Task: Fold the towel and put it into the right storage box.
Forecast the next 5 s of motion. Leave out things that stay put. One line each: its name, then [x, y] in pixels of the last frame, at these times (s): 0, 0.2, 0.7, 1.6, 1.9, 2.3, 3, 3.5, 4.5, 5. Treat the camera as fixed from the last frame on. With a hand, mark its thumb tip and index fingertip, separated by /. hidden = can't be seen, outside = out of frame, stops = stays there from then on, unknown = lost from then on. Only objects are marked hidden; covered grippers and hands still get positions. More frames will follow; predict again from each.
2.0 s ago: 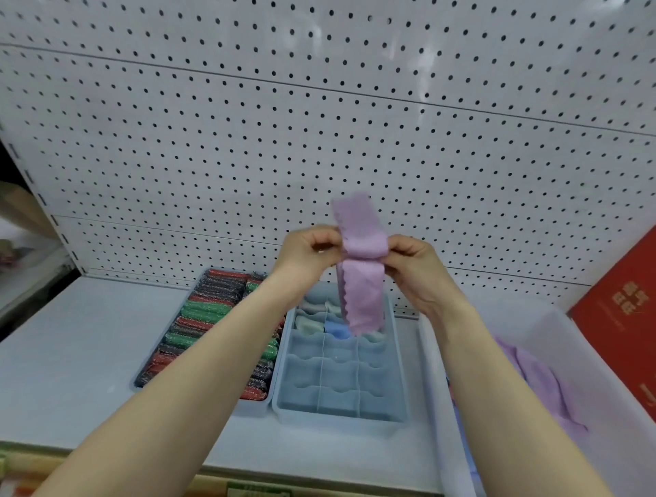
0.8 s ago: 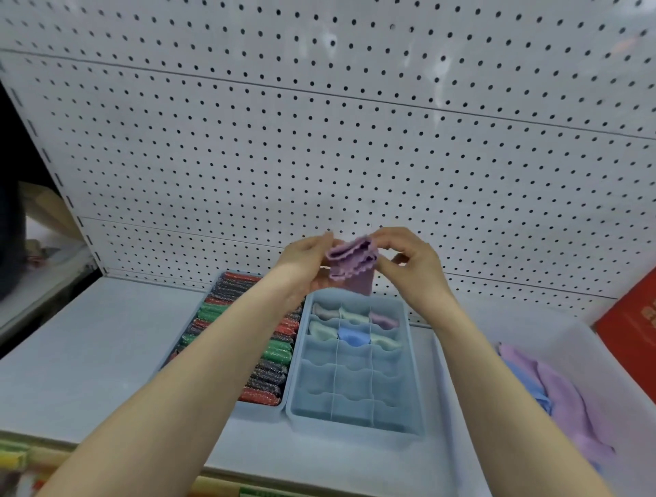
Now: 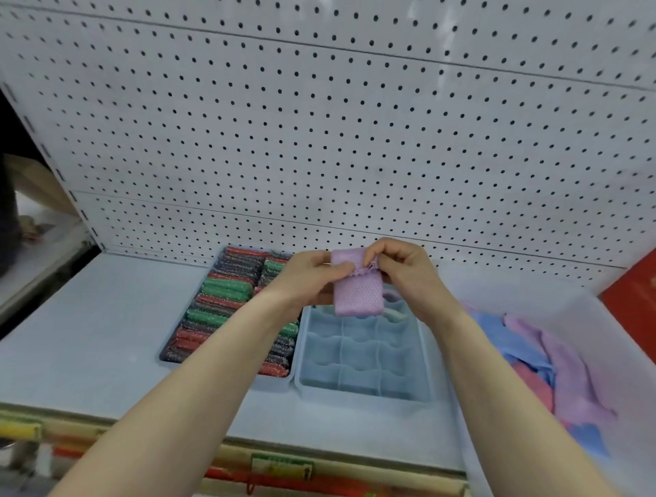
lilac towel: [357, 284] [346, 288] [330, 317] [320, 319] [319, 322] hidden hidden [326, 326] stops
blue towel: [509, 343] [509, 343] [509, 343] [509, 343] [509, 343] [509, 343] [522, 264] [451, 244] [382, 270] [358, 264]
left hand: [352, 264]/[352, 264] [341, 279]/[340, 268] [322, 313]/[324, 299] [305, 320]/[307, 305] [305, 320]/[307, 305] [343, 315]/[348, 307] [517, 260]/[470, 181] [436, 203]/[434, 199] [390, 199]/[379, 229] [371, 207]/[389, 196]
right hand: [378, 261]/[366, 265] [358, 265]/[347, 261] [347, 317]/[330, 304] [324, 325]/[325, 315] [326, 328]/[324, 322] [478, 307]/[470, 299] [543, 226]/[533, 237] [500, 188]/[491, 182] [399, 206]/[400, 201] [403, 234]/[412, 233]

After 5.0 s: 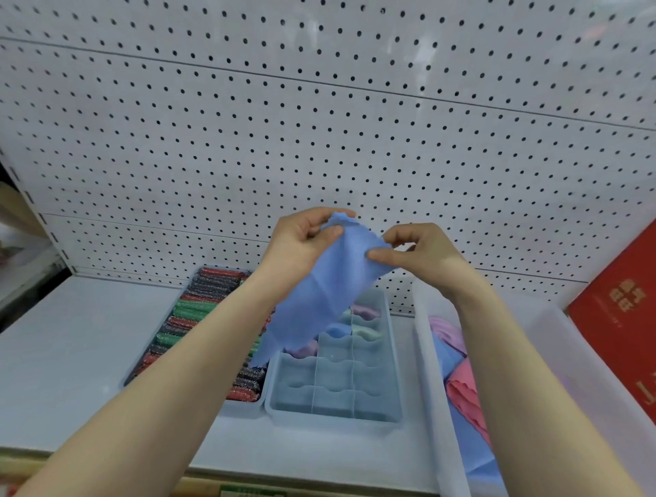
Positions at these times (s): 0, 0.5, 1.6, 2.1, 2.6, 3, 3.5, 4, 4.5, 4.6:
blue towel: [323, 285] [364, 278] [339, 266] [353, 271] [340, 269] [351, 283] [341, 279] [352, 279] [349, 280] [341, 275]
left hand: [337, 229]/[352, 218] [338, 243]/[339, 235] [342, 224]/[352, 210] [338, 232]/[339, 216] [333, 227]/[334, 188] [356, 232]/[337, 194] [337, 232]/[335, 223] [352, 243]/[351, 226] [342, 230]/[343, 228] [340, 226]/[342, 212]
right hand: [369, 254]/[378, 253] [375, 232]/[373, 230] [349, 207]/[349, 214] [359, 226]/[365, 205] [358, 225]/[372, 211] [355, 226]/[354, 233] [378, 220]/[371, 221] [362, 233]/[361, 229] [362, 227]/[366, 234] [364, 229]/[367, 236]

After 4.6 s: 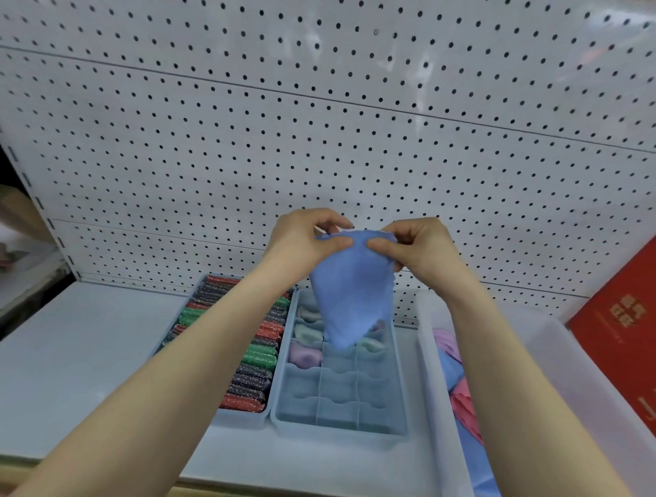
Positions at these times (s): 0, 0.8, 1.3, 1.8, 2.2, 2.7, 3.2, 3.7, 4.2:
blue towel: [353, 287] [354, 280] [353, 305] [350, 272] [333, 269] [363, 258] [362, 272] [357, 267] [341, 261]
left hand: [350, 238]/[352, 225] [327, 238]/[333, 232] [323, 241]/[322, 233] [359, 212]/[357, 219] [339, 221]/[340, 214] [353, 286]/[350, 270] [354, 265]/[355, 257] [336, 262]/[341, 251] [334, 256]/[328, 242]
right hand: [373, 242]/[376, 249] [385, 237]/[381, 237] [383, 243]/[386, 240] [367, 213]/[359, 219] [369, 226]/[359, 219] [373, 219]/[371, 219] [369, 228]/[367, 236] [368, 260]/[357, 254] [362, 277]/[343, 246]

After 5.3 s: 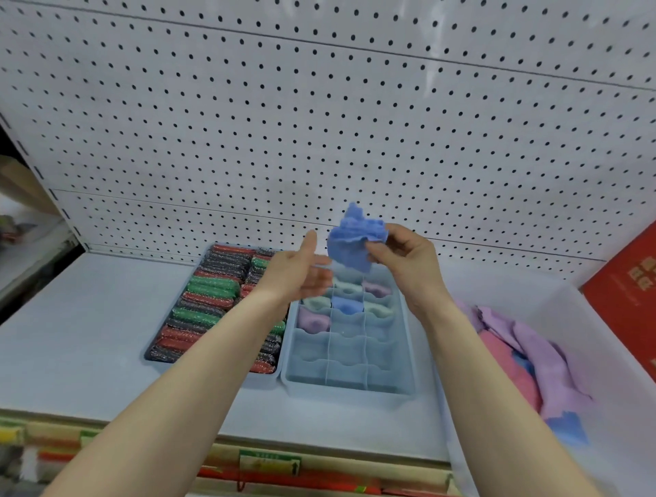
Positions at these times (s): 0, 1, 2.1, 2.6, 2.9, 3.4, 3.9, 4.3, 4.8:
blue towel: [355, 239] [339, 264] [341, 317] [339, 322] [351, 327] stops
pink towel: [509, 369] [509, 369] [509, 369] [509, 369] [509, 369] [553, 341] [484, 299] [451, 292] [449, 307]
left hand: [318, 234]/[330, 262] [331, 269]/[337, 250] [318, 321]/[327, 312] [322, 318]/[325, 317] [370, 304]/[375, 295] [503, 313]/[483, 274] [435, 243]/[428, 242] [403, 237]/[397, 233] [414, 256]/[397, 208]
right hand: [369, 244]/[365, 235] [350, 275]/[341, 258] [353, 329]/[354, 321] [353, 321]/[350, 312] [488, 336]/[474, 319] [505, 286]/[493, 287] [486, 239]/[476, 244] [447, 231]/[454, 252] [451, 212]/[442, 233]

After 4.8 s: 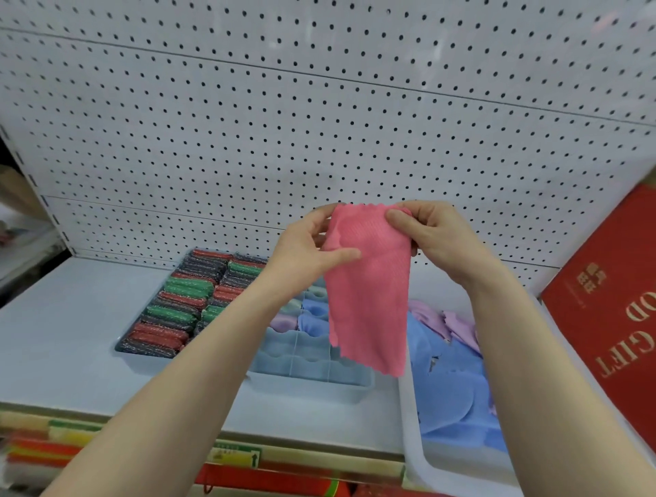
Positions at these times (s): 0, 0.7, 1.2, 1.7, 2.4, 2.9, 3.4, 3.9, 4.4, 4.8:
pink towel: [369, 287] [345, 282] [341, 269] [345, 275] [354, 241] [344, 252] [367, 253] [356, 235] [331, 217] [324, 241]
left hand: [357, 251]/[345, 209] [338, 240]/[339, 233] [326, 227]/[328, 222] [322, 211]/[324, 208] [339, 196]/[349, 184] [343, 242]/[344, 236] [336, 222]/[349, 216] [345, 235]/[343, 230] [327, 228]/[321, 215] [329, 252]/[320, 234]
right hand: [388, 212]/[380, 231] [370, 238]/[357, 235] [366, 230]/[372, 229] [370, 203]/[377, 211] [370, 196]/[369, 186] [362, 214]/[353, 228] [383, 234]/[366, 225] [361, 221]/[360, 215] [348, 228]/[345, 222] [340, 248]/[355, 234]

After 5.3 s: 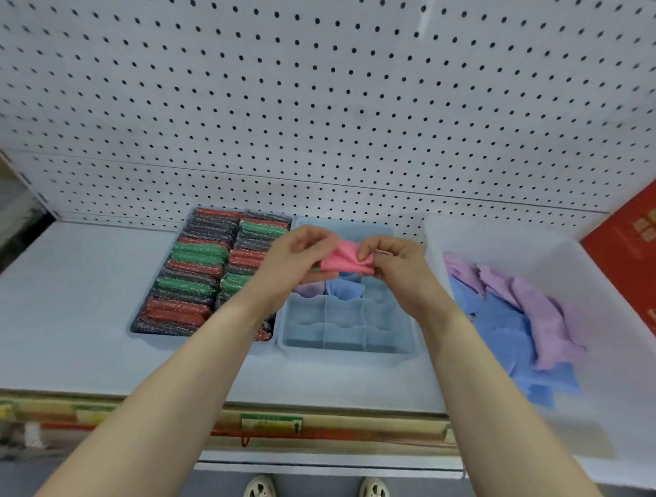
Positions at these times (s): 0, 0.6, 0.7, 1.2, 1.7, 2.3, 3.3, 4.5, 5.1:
pink towel: [347, 258] [371, 283] [368, 285] [350, 287] [362, 289] stops
blue towel: [478, 304] [478, 304] [478, 304] [478, 304] [478, 304] [485, 271] [474, 208] [431, 191] [455, 205]
left hand: [332, 242]/[335, 241] [338, 290]/[352, 272] [337, 290]/[350, 275] [322, 283]/[330, 272] [326, 283]/[333, 270] [425, 258]/[428, 241] [421, 149]/[406, 159] [404, 132]/[407, 124] [369, 121]/[356, 171]
right hand: [370, 265]/[361, 262] [381, 285]/[376, 274] [382, 286]/[376, 275] [363, 297]/[358, 288] [401, 252]/[393, 246] [484, 255]/[497, 257] [478, 147]/[493, 173] [421, 121]/[429, 169] [437, 133]/[420, 131]

